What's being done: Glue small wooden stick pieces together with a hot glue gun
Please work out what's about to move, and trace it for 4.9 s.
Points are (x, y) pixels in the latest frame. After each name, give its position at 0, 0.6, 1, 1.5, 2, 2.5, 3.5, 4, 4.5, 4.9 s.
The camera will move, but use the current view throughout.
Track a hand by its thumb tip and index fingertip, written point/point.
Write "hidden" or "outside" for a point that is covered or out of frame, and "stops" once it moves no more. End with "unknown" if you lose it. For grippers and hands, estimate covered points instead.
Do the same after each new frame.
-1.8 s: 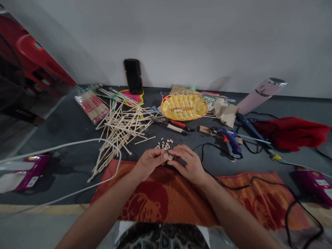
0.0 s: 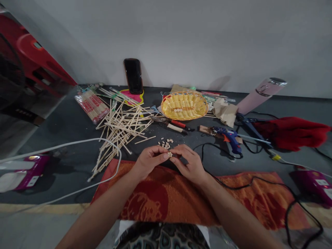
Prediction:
left hand: (169, 156)/(169, 154) (169, 156)/(169, 155) (169, 156)/(169, 158) (166, 152)/(168, 161) (171, 159)/(171, 157) (168, 156)/(172, 157) (169, 156)/(171, 156) (170, 156)/(172, 155) (169, 156)/(173, 157) (170, 156)/(173, 158)

